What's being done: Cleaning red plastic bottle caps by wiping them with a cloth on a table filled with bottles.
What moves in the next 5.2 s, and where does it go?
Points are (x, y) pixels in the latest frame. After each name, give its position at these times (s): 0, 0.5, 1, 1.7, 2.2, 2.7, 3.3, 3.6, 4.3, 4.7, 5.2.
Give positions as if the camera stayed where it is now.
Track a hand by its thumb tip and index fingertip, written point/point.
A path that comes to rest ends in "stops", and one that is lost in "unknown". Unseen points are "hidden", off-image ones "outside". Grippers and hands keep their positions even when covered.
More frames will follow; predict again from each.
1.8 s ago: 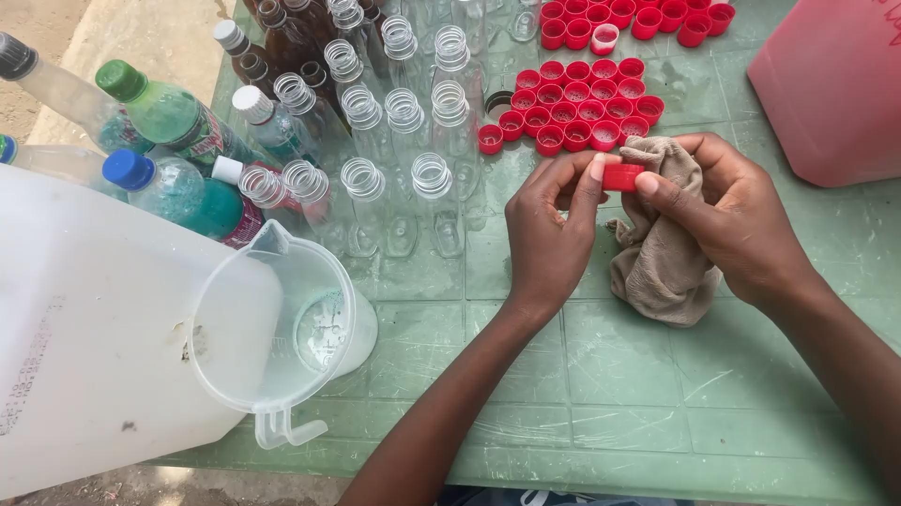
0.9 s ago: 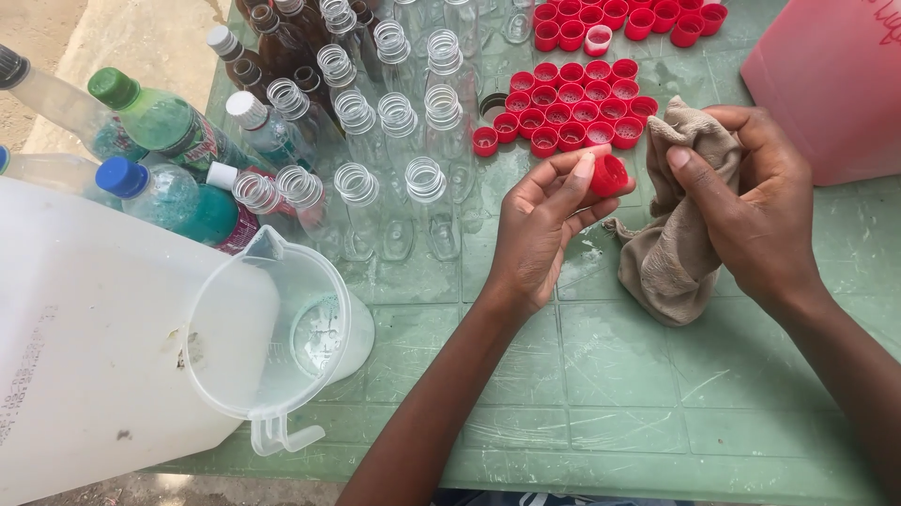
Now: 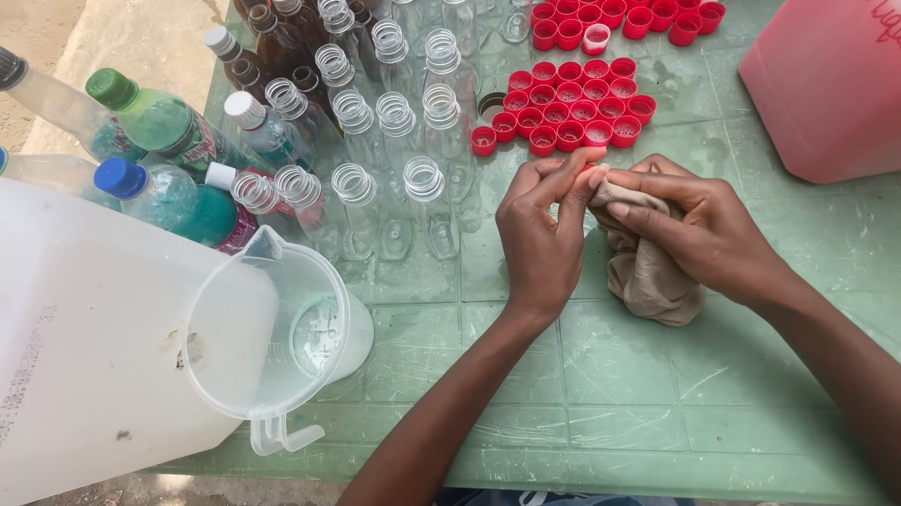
beige cloth: (649, 260) (661, 238) (653, 269) (652, 265) (648, 262) (644, 251) (682, 234) (682, 238) (689, 225) (686, 231) (710, 213)
red bottle cap: (590, 171) (586, 150) (655, 169) (649, 28) (621, 34) stops
red bottle cap: (483, 141) (483, 141) (483, 141) (483, 141) (483, 141) (483, 141) (487, 137) (520, 142) (628, 161) (633, 169) (625, 181)
left hand: (595, 170)/(599, 146) (570, 148)/(582, 110) (630, 178)/(619, 120) (633, 200)/(632, 205) (625, 198)/(626, 207) (606, 177)/(610, 181) (521, 171)/(515, 126) (511, 173)/(526, 171) (623, 164)/(615, 149) (627, 163)/(635, 169) (618, 165)/(624, 181)
right hand: (619, 212)/(599, 170) (689, 175)/(649, 149) (646, 171)/(628, 188) (631, 53)/(662, 20) (613, 52)/(624, 12) (654, 233)/(604, 179) (667, 205)/(658, 172) (664, 213)/(651, 186) (683, 177)/(669, 154) (663, 196)/(680, 159) (711, 159)/(732, 131)

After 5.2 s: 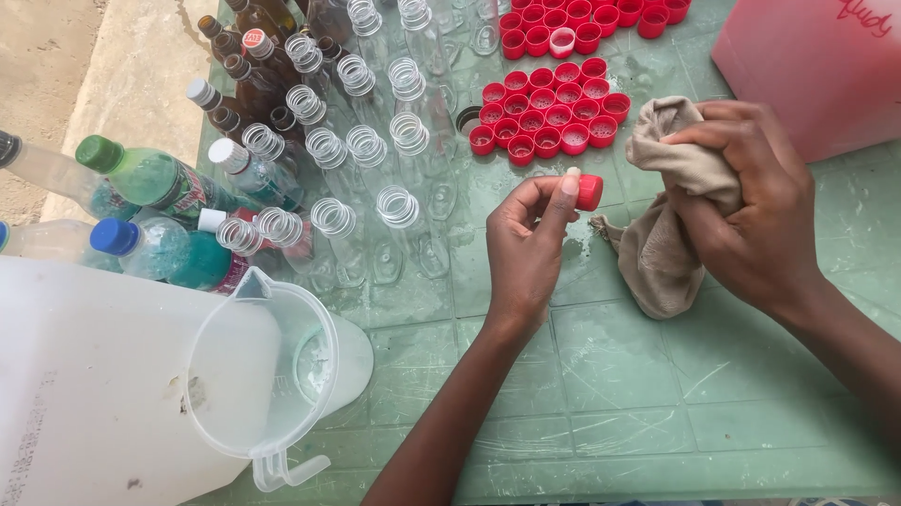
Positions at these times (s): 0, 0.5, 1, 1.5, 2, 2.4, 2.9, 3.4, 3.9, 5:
beige cloth: (670, 218) (679, 258) (656, 265) (658, 260) (678, 237) (653, 250) (652, 263) (647, 267) (654, 268) (669, 267)
red bottle cap: (587, 191) (664, 211) (590, 226) (592, 204) (614, 212) (589, 196) (605, 206) (593, 208) (617, 205) (629, 198)
left hand: (573, 179)/(584, 192) (638, 208)/(654, 201) (599, 193)/(607, 196) (601, 236)/(599, 172) (597, 195)/(616, 188) (596, 196)/(602, 172) (597, 193)/(612, 190) (588, 190)/(612, 200) (617, 199)/(620, 177) (632, 201)/(640, 177)
right hand: (666, 163)/(680, 135) (682, 213)/(636, 197) (619, 219)/(604, 195) (628, 201)/(613, 194) (653, 192)/(666, 163) (611, 246)/(617, 183) (624, 216)/(616, 196) (621, 243)/(605, 213) (619, 220)/(624, 217) (641, 201)/(641, 207)

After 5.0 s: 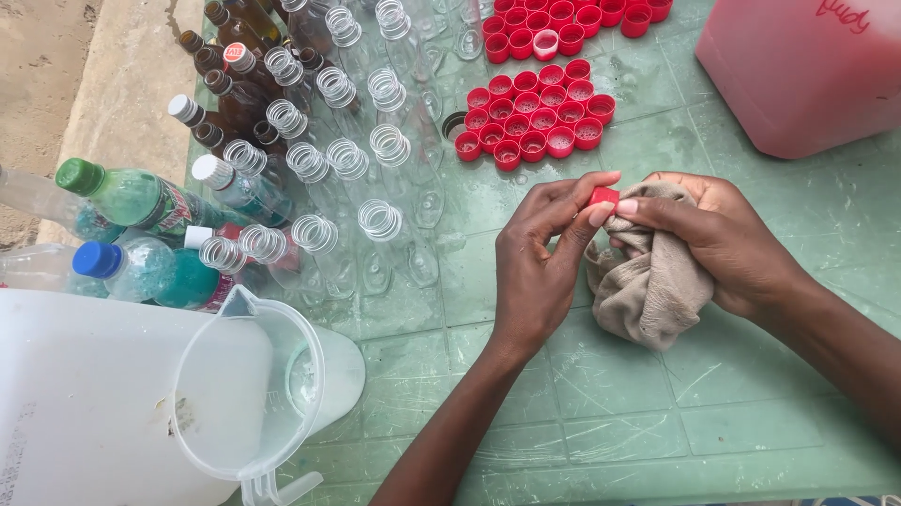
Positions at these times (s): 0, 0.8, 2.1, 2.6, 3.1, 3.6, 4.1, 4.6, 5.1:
beige cloth: (650, 267) (633, 266) (610, 293) (600, 283) (577, 276) (638, 211) (696, 208) (656, 249) (620, 261)
red bottle cap: (604, 201) (575, 182) hidden hidden hidden outside stops
red bottle cap: (560, 141) (560, 141) (560, 141) (560, 141) (560, 141) (560, 141) (558, 137) (579, 189) (569, 191)
left hand: (606, 204)/(615, 180) (563, 182)/(582, 157) (605, 244)/(602, 230) (583, 235)/(593, 226) (552, 212)/(559, 211) (493, 194)/(509, 168) (548, 149)/(556, 157) (562, 183)/(574, 194) (549, 183)/(568, 192)

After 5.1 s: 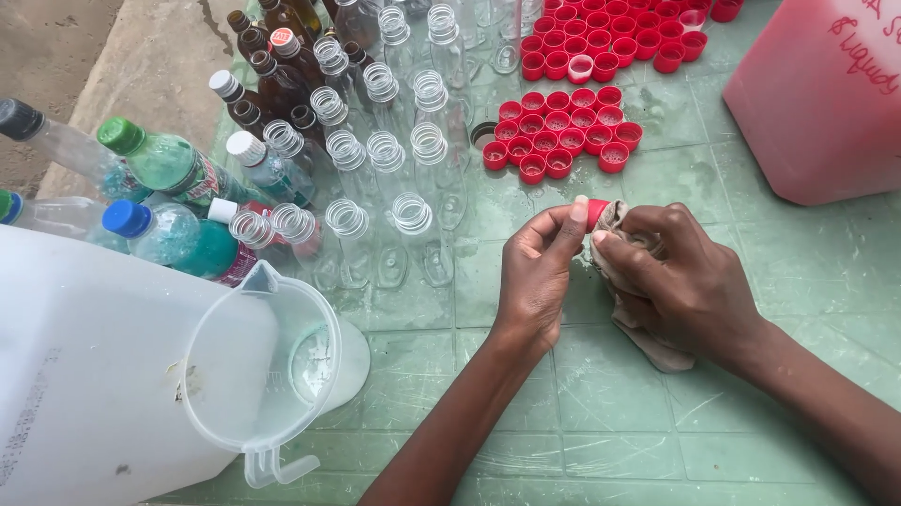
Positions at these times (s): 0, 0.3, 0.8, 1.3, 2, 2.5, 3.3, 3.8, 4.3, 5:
beige cloth: (641, 288) (659, 282) (662, 292) (680, 283) (637, 306) (656, 306) (653, 296) (660, 304) (654, 292) (633, 309)
red bottle cap: (595, 214) (610, 220) (618, 224) (591, 202) (600, 217) (625, 215) (631, 209) (623, 219) (624, 211) (598, 225)
left hand: (582, 203)/(598, 214) (605, 210)/(612, 223) (595, 202)/(617, 212) (574, 189)/(605, 182) (586, 198)/(621, 212) (609, 209)/(655, 199) (613, 208)/(647, 200) (620, 209)/(635, 195) (625, 215)/(644, 191) (579, 207)/(609, 219)
right hand: (619, 262)/(604, 236) (654, 202)/(649, 190) (639, 249)/(628, 210) (662, 227)/(701, 189) (649, 290)/(602, 233) (645, 267)/(611, 241) (639, 238)/(619, 224) (651, 213)/(615, 223) (656, 231)/(629, 216) (614, 241)/(620, 186)

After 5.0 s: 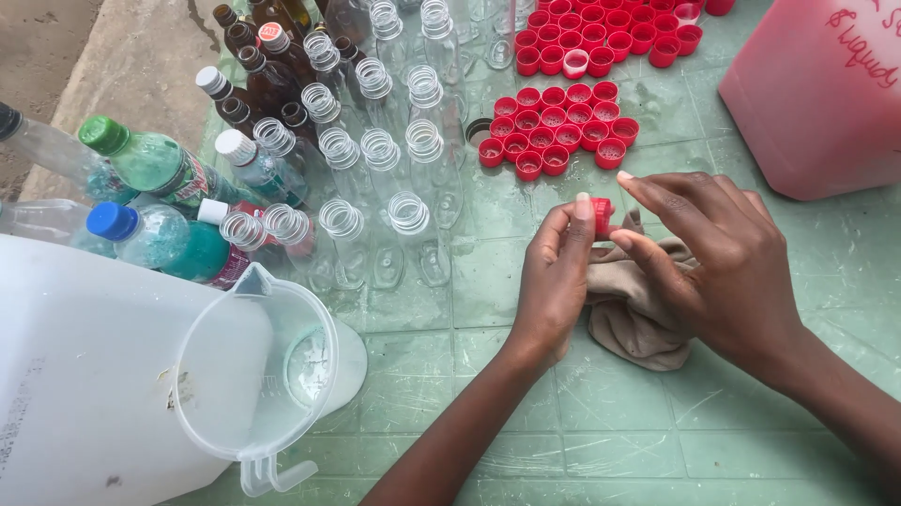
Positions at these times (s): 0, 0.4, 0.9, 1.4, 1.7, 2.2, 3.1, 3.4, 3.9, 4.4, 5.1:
beige cloth: (636, 302) (633, 296) (631, 298) (638, 306) (723, 256) (733, 268) (680, 293) (673, 304) (701, 291) (686, 294) (682, 301)
red bottle cap: (600, 218) (645, 89) (630, 65) (642, 63) stops
red bottle cap: (610, 153) (610, 153) (610, 153) (610, 153) (614, 151) (637, 176) (616, 204) (626, 209) (645, 218) (625, 204) hidden
left hand: (580, 200)/(610, 212) (587, 213)/(582, 206) (591, 232)/(575, 211) (599, 218)/(588, 202) (612, 168)/(629, 159) (664, 162)/(665, 184) (608, 190)/(624, 200) (625, 204)/(636, 225) (640, 198)/(651, 222) (621, 197)/(638, 191) (651, 208)/(658, 204)
right hand: (616, 234)/(622, 178) (641, 111)/(642, 45) (633, 76)/(648, 42) (608, 274)/(591, 194) (767, 152)/(768, 130) (779, 161)/(787, 124) (672, 203)/(678, 192) (652, 232)/(628, 209) (701, 201)/(668, 203) (670, 235)/(655, 187) (670, 222)/(676, 211)

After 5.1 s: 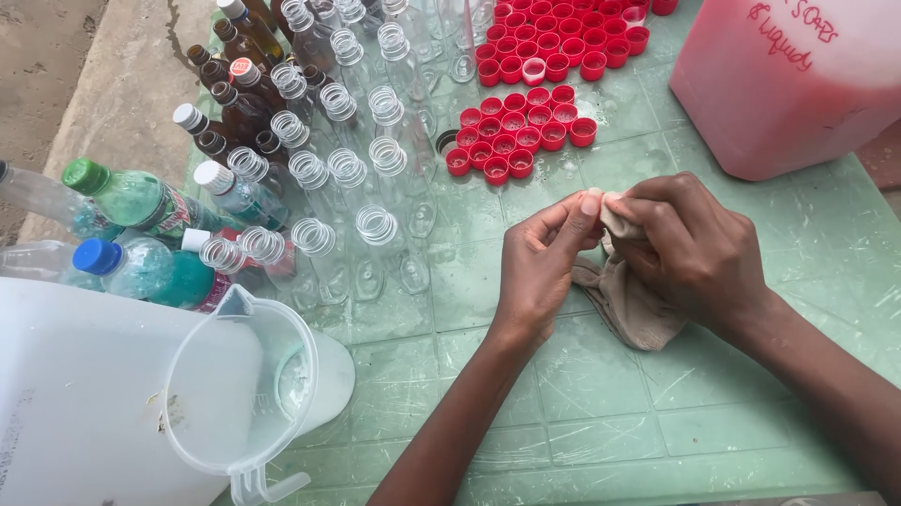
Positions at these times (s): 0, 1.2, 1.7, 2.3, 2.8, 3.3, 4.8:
beige cloth: (633, 284) (641, 267) (635, 292) (646, 283) (644, 282) (617, 298) (606, 280)
red bottle cap: hidden (573, 205) (594, 224) (625, 205) (617, 197) (583, 217) hidden
left hand: (595, 200)/(607, 196) (552, 177)/(589, 207) (593, 196)/(599, 253) (612, 211)/(632, 172) (618, 208)/(618, 180) (570, 202)/(596, 225) (553, 231)/(553, 209)
right hand: (616, 211)/(619, 201) (643, 212)/(647, 182) (629, 215)/(617, 212) (637, 209)/(643, 211) (628, 211)/(667, 197) (580, 242)/(594, 194) unknown

